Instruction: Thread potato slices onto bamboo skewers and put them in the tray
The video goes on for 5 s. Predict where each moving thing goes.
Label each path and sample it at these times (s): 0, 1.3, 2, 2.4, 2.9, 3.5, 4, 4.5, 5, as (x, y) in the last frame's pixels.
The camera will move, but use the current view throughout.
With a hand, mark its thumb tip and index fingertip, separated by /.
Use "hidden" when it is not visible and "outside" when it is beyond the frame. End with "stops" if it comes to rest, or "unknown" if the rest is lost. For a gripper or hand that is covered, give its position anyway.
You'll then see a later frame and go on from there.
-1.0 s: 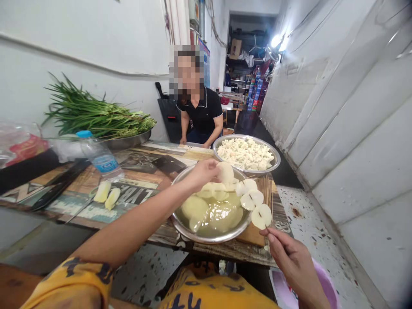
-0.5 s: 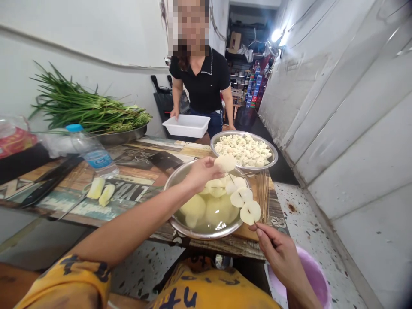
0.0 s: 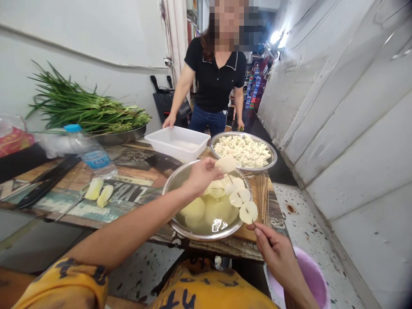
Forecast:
bamboo skewer with potato slices: (241, 199) (240, 194) (240, 196) (239, 200) (239, 198) (239, 194) (240, 182) (237, 178) (239, 177)
thin round potato slice: (225, 164) (229, 166) (224, 173) (224, 175) (226, 173) (226, 171) (230, 159) (229, 155) (227, 153)
split potato slice: (234, 186) (236, 182) (234, 186) (234, 187) (234, 186) (234, 182) (237, 171) (233, 167) (233, 167)
left hand: (226, 168)/(219, 167) (228, 167)/(225, 168) (227, 166)/(225, 169) (226, 168)/(223, 168) (227, 168)/(228, 168) (227, 165)/(231, 164) (237, 172)/(238, 175) (247, 191)/(245, 199) (248, 195)/(244, 209)
right hand: (255, 231)/(247, 227) (253, 227)/(244, 223) (262, 227)/(252, 229) (258, 233)/(248, 229) (256, 230)/(246, 224) (254, 228)/(245, 222) (249, 218)/(241, 214) (247, 217)/(239, 215) (250, 217)/(241, 218)

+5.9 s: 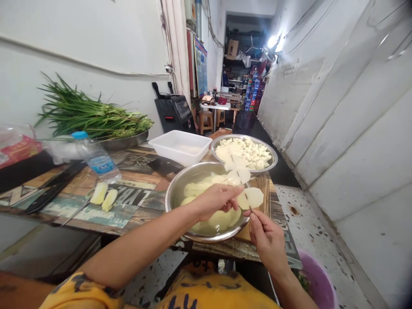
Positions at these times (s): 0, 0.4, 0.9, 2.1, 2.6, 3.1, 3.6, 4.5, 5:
bamboo skewer with potato slices: (239, 177) (237, 181) (236, 184) (237, 190) (232, 192) (213, 195) (215, 189) (237, 184) (236, 191)
thin round potato slice: (227, 153) (222, 157) (221, 159) (221, 165) (215, 166) (189, 170) (191, 164) (223, 155) (228, 167)
split potato slice: (234, 165) (230, 169) (231, 169) (232, 186) (230, 184) (212, 194) (214, 186) (213, 192) (297, 181)
left hand: (246, 188)/(240, 203) (240, 180)/(234, 195) (232, 170)/(233, 174) (235, 183)/(236, 188) (234, 185)/(233, 188) (210, 190)/(219, 184) (212, 187)/(210, 198) (211, 188)/(204, 198) (291, 186)/(299, 170)
right hand: (250, 217)/(243, 215) (248, 220)/(239, 218) (250, 223)/(241, 223) (257, 221)/(252, 228) (252, 224)/(246, 230) (238, 224)/(234, 234) (242, 223)/(238, 234) (250, 212)/(244, 216) (252, 228)/(241, 230)

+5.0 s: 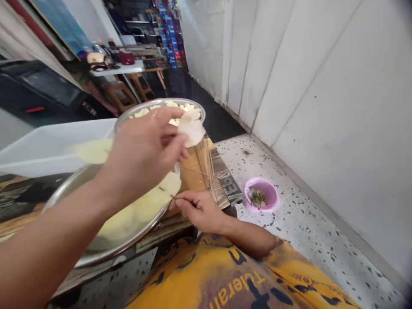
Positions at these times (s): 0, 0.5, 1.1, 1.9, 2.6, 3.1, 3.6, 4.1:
bamboo skewer with potato slices: (138, 174) (157, 166) (156, 173) (108, 199) (114, 186) (107, 196) (106, 195) (111, 190)
thin round potato slice: (95, 151) (145, 146) (110, 143) (78, 181) (81, 172) (72, 179) (64, 181) (85, 173)
left hand: (185, 139)/(190, 115) (312, 158)/(310, 156) (8, 124)/(2, 113) (43, 185)/(61, 184) (81, 180)/(111, 179) (57, 179)/(85, 174) (45, 183)/(82, 176) (91, 190)/(118, 193)
right hand: (176, 202)/(167, 210) (197, 205)/(200, 214) (189, 200)/(183, 205) (153, 219)/(152, 227) (154, 212)/(153, 217) (147, 217)/(149, 228) (151, 217)/(147, 223) (150, 218)/(146, 221)

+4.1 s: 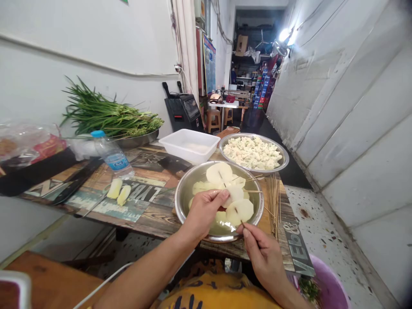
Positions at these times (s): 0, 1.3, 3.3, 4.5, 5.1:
bamboo skewer with potato slices: (230, 194) (220, 217) (221, 180) (229, 190) (200, 149)
thin round potato slice: (220, 174) (206, 200) (209, 180) (212, 190) (184, 147)
bunch of potato skewers: (237, 182) (237, 182) (237, 182) (224, 177) (205, 152)
white plastic tray: (190, 145) (190, 145) (190, 145) (194, 150) (174, 158)
left hand: (230, 191)/(234, 199) (200, 198)/(202, 204) unknown

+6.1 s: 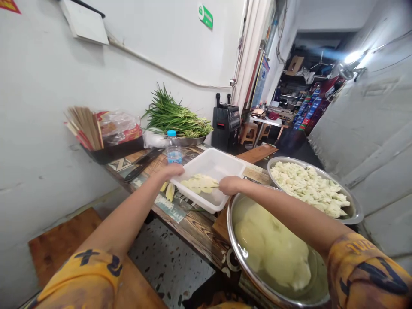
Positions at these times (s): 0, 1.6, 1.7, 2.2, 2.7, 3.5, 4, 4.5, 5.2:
bamboo skewer with potato slices: (200, 185) hidden hidden (211, 175) (236, 183) stops
bunch of potato skewers: (203, 181) hidden hidden (216, 171) (237, 179) stops
thin bamboo skewer: hidden hidden hidden hidden hidden (336, 265) (370, 261) (326, 267) (321, 259)
thin round potato slice: hidden hidden hidden hidden hidden hidden (290, 233) (298, 210) (296, 202)
left hand: (180, 175)/(181, 174) (195, 164)/(194, 162) (196, 165)/(194, 164) (202, 193)/(198, 187) (228, 183)/(219, 181) (294, 265)/(297, 241) (292, 240)/(294, 235) (302, 209)/(292, 208) (301, 202)/(293, 199)

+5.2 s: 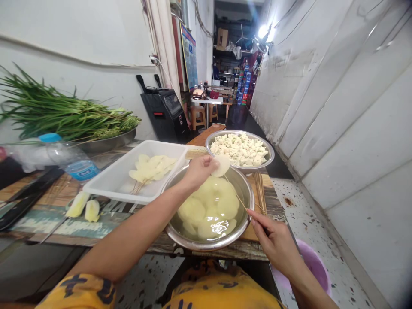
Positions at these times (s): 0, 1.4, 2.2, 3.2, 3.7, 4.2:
thin bamboo skewer: (239, 199) (244, 190) (243, 190) (242, 187) (242, 186) (242, 183)
thin round potato slice: (220, 165) (235, 175) (236, 173) (234, 168) (234, 169) (238, 170)
left hand: (221, 163)/(219, 164) (237, 178)/(234, 177) (238, 178)/(235, 178) (235, 169)/(232, 171) (231, 169)/(233, 171) (238, 172)/(238, 175)
right hand: (254, 222)/(243, 211) (250, 206)/(244, 199) (250, 207)/(243, 201) (250, 205)/(243, 201) (251, 206)/(244, 201) (248, 197)/(242, 198)

